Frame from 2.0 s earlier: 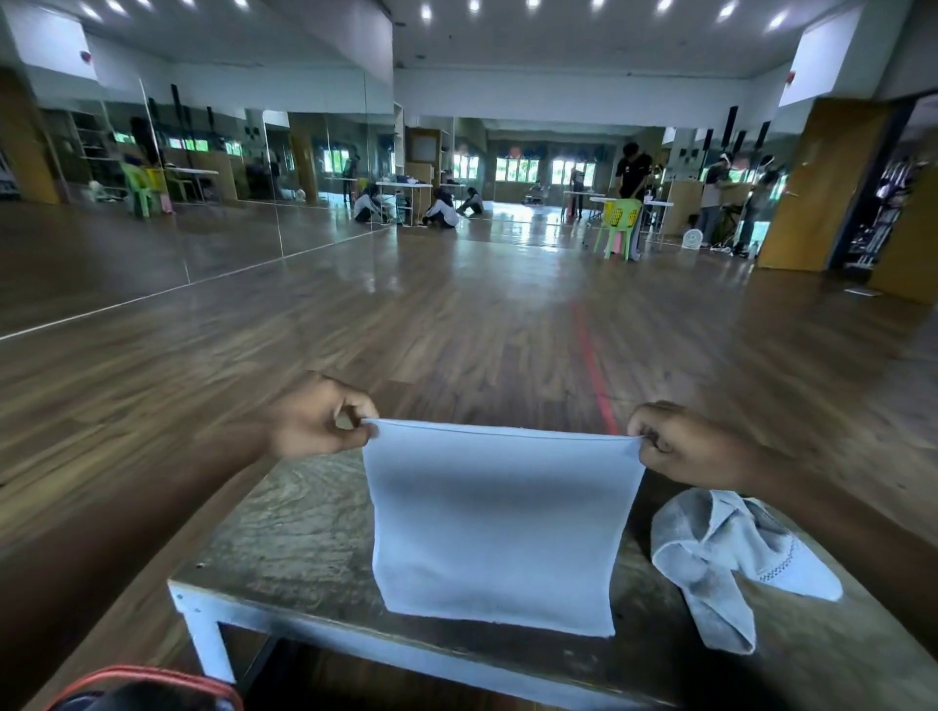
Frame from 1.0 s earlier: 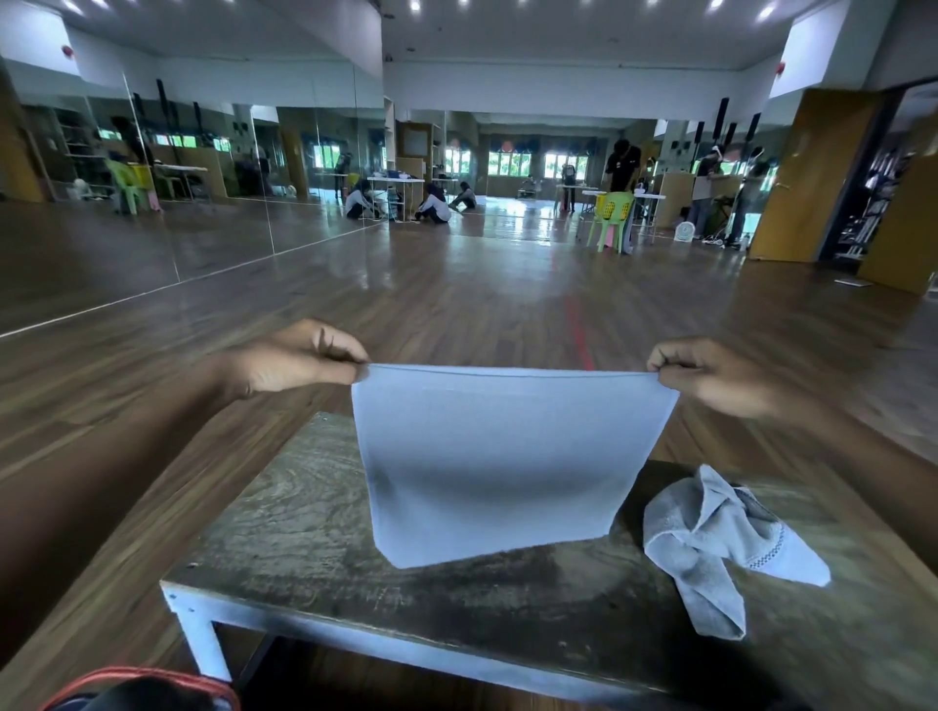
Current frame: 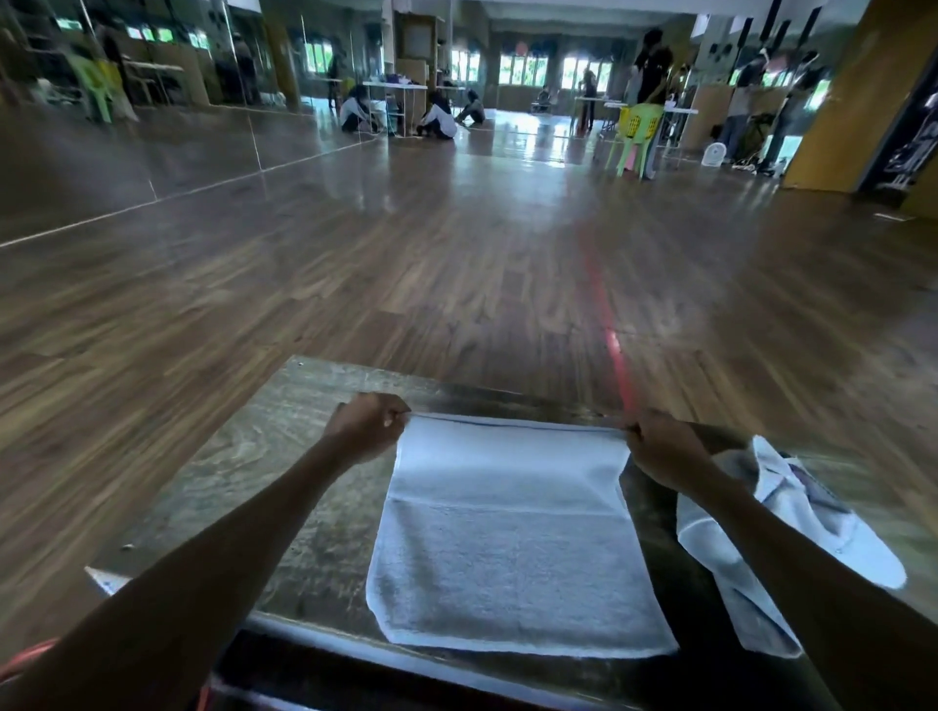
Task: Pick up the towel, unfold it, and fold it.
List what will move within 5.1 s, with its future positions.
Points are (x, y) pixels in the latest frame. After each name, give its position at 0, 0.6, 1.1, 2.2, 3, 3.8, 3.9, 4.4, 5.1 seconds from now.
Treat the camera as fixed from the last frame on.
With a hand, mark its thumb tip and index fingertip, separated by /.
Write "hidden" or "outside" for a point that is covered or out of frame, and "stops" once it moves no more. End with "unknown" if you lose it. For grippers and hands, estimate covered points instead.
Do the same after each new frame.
white towel with checkered stripe: (513, 535) (512, 544) (514, 542) (519, 517) (513, 523) stops
left hand: (404, 414)/(408, 413) (417, 421)/(419, 408) (417, 416)/(420, 419) (380, 572)/(387, 590) (375, 619)/(360, 639) (429, 602)/(420, 556) (427, 600)/(420, 549) (426, 444)/(425, 431) (427, 415)/(426, 412)
right hand: (633, 425)/(629, 439) (601, 434)/(597, 447) (591, 432)/(592, 434) (444, 542)/(449, 504) (445, 542)/(451, 501) (599, 597)/(596, 555) (626, 596)/(628, 564) (582, 459)/(580, 429) (588, 431)/(590, 429)

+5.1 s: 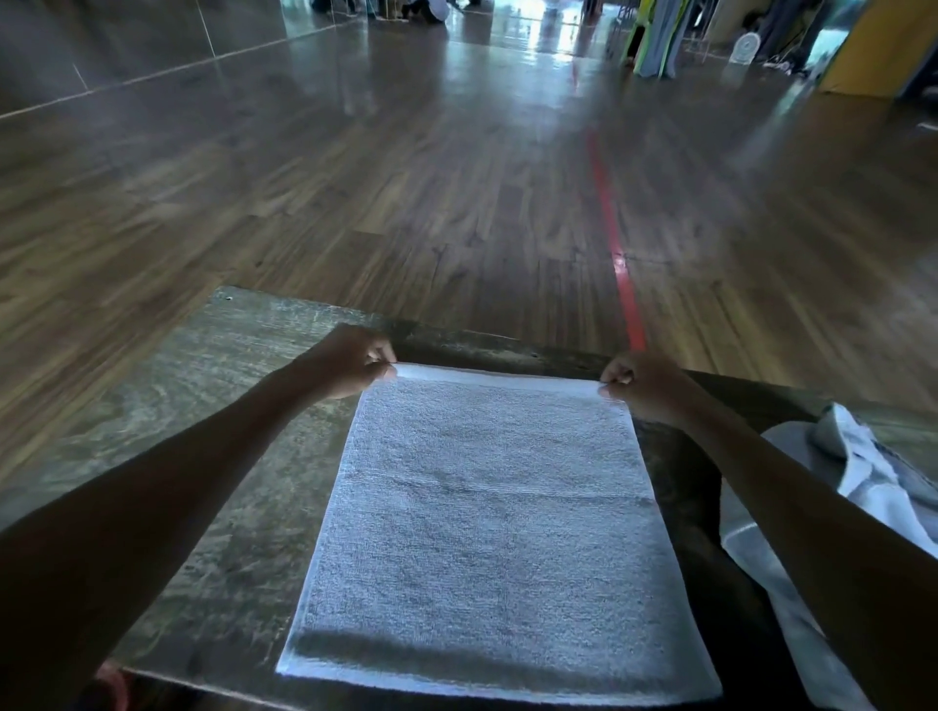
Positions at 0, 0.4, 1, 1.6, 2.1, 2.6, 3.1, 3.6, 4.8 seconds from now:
white towel with checkered stripe: (498, 520) (497, 518) (498, 518) (499, 594) (492, 596) (497, 609) (489, 623) (479, 662) (470, 621)
left hand: (392, 370)/(391, 367) (391, 365)/(393, 363) (376, 363)/(375, 357) (307, 541)/(312, 528) (290, 673)/(321, 616) (279, 689)/(307, 652) outside/(288, 692) outside (291, 527)/(299, 539)
right hand: (603, 392)/(605, 389) (603, 391)/(601, 386) (619, 389)/(621, 385) (696, 545)/(689, 536) (692, 674)/(672, 646) (704, 672)/(683, 655) outside outside (644, 555)/(640, 566)

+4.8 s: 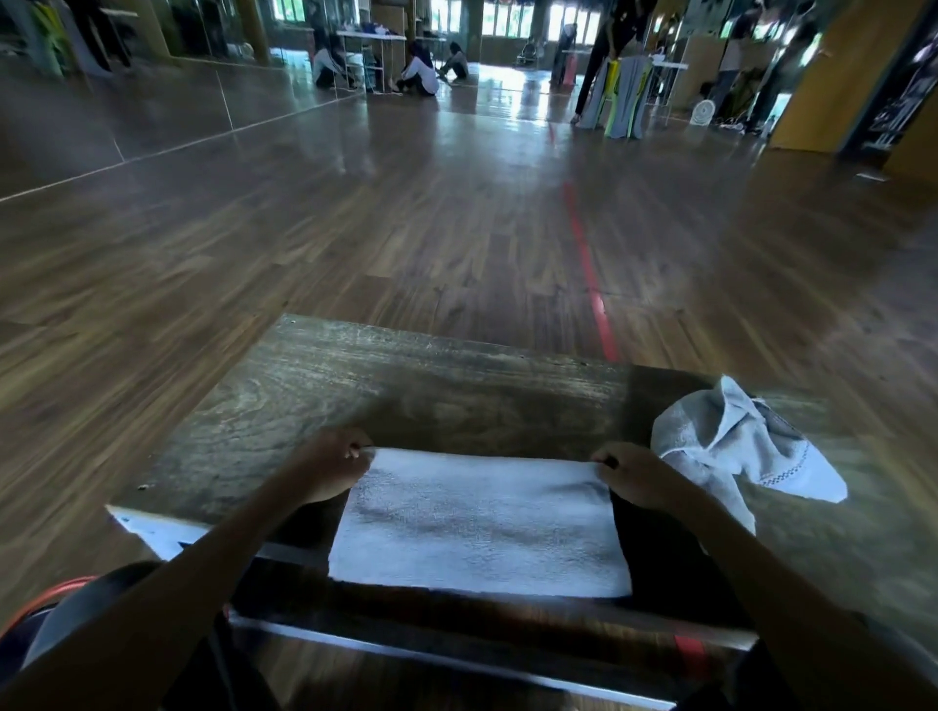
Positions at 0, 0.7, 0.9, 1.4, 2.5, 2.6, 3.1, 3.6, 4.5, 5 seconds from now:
white towel with checkered stripe: (484, 520) (490, 524) (489, 521) (489, 517) (486, 481) (486, 481) (486, 481) (478, 483) (475, 476) (438, 463)
left hand: (363, 458)/(370, 464) (465, 444)/(463, 448) (458, 444)/(453, 448) (393, 444)/(394, 444) (478, 479)/(462, 428) (462, 474)/(444, 427) (411, 479)/(391, 448) (589, 527)/(580, 494) (582, 503)/(595, 496) (401, 482)/(424, 472)
right hand: (597, 469)/(594, 477) (495, 453)/(497, 456) (514, 451)/(520, 458) (579, 465)/(585, 469) (519, 462)/(531, 440) (534, 461)/(545, 448) (575, 464)/(566, 431) (590, 438)/(584, 427) (584, 422)/(575, 411) (471, 396)/(455, 385)

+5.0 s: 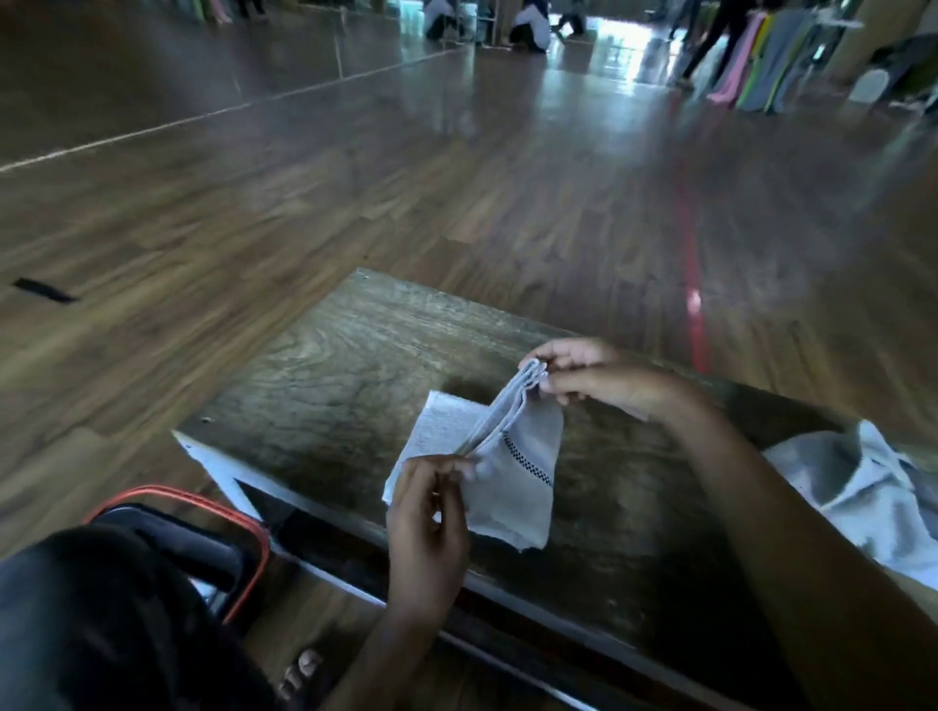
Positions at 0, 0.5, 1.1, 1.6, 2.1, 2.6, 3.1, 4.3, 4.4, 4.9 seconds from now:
white towel with checkered stripe: (491, 457) (468, 466) (488, 555) (496, 556) (507, 551) (515, 549) (549, 535) (553, 512) stops
left hand: (448, 475)/(475, 471) (405, 476)/(392, 468) (443, 467)/(449, 456) (462, 461)/(467, 462) (463, 460)/(470, 456) (470, 462)/(476, 455) (490, 452)/(498, 445) (536, 479)/(527, 433) (527, 473)/(521, 435) (486, 536)/(493, 550)
right hand: (541, 391)/(524, 376) (440, 393)/(428, 385) (545, 494)/(549, 486) (572, 514)/(580, 509) (574, 498)/(577, 496) (578, 496)/(574, 489) (603, 485)/(598, 474) (570, 478)/(597, 432) (567, 474)/(587, 424) (532, 483)/(560, 431)

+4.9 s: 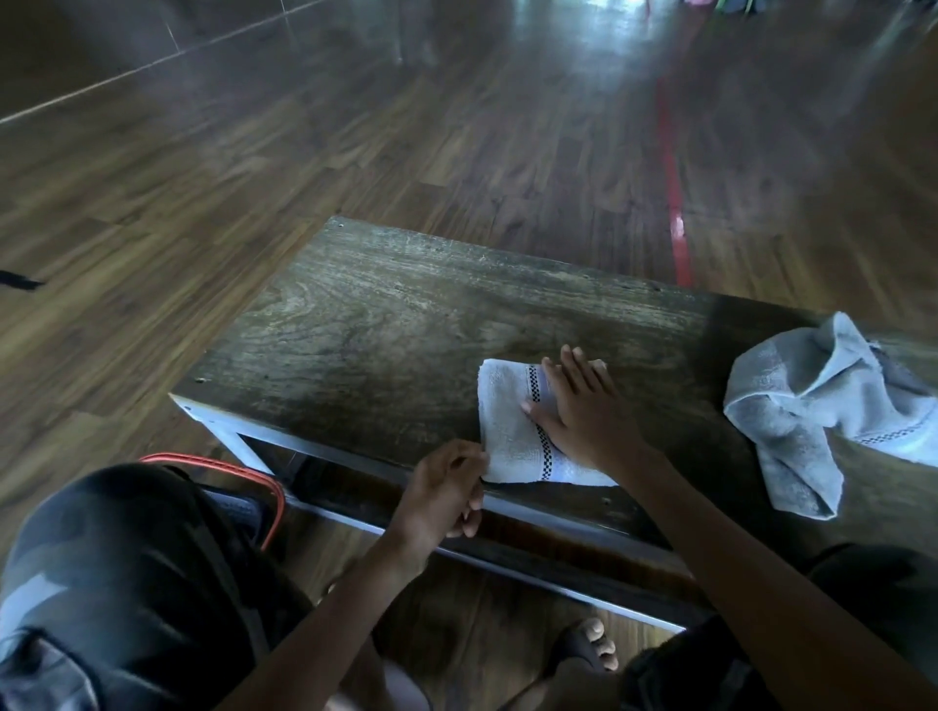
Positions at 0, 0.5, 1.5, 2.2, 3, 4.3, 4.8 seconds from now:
white towel with checkered stripe: (539, 422) (540, 426) (564, 420) (564, 420) (564, 420) (545, 413) (544, 418)
left hand: (487, 453)/(494, 465) (513, 492)/(514, 482) (500, 425)/(488, 403) (574, 425)/(555, 375) (571, 412)/(553, 361) (504, 401)/(482, 367) (490, 400)/(482, 375)
right hand: (525, 402)/(549, 354) (527, 400)/(548, 355) (619, 413)/(615, 403) (602, 459)/(618, 471) (608, 451)/(606, 464) (599, 396)/(612, 388) (581, 393)/(592, 416)

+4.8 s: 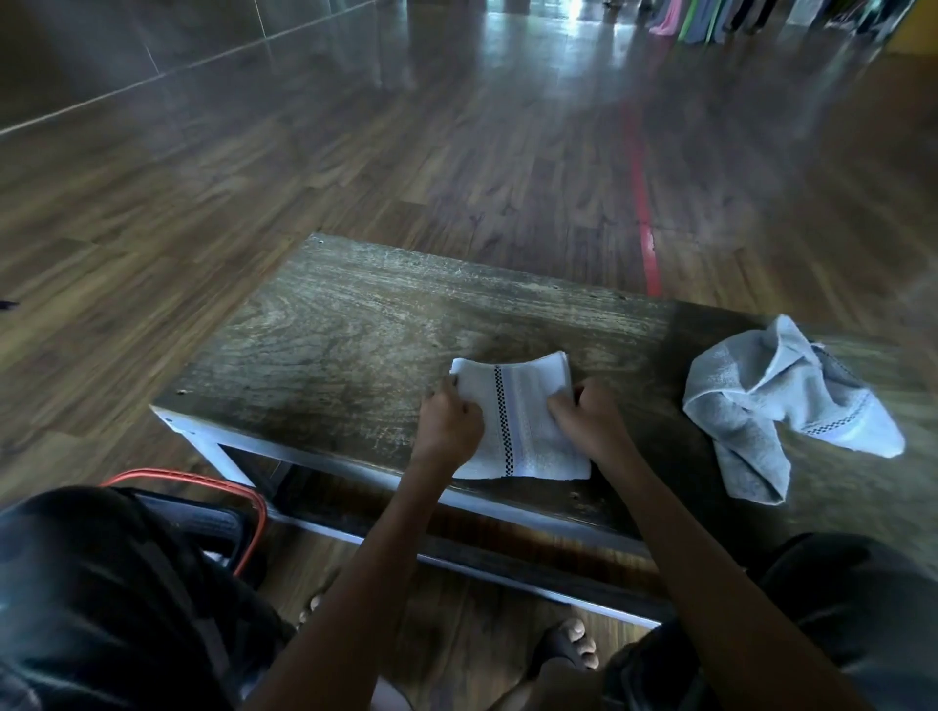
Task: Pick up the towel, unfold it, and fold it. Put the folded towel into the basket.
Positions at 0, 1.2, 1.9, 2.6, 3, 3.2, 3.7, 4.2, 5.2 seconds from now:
white towel with checkered stripe: (516, 419) (173, 414) outside (114, 595) (147, 596) (151, 596) (174, 581) stops
left hand: (465, 403)/(457, 380) (42, 424)/(3, 383) outside (55, 643)/(19, 646) (97, 639)/(71, 647) (102, 641)/(73, 649) (127, 612)/(87, 624) (109, 621)/(68, 625) (85, 399)/(66, 386)
right hand: (549, 394)/(561, 416) (233, 356)/(205, 333) outside (118, 543)/(90, 538) (154, 548)/(126, 546) (157, 545)/(130, 543) (145, 582)/(136, 545) (120, 580)/(112, 547) (157, 375)/(199, 349)

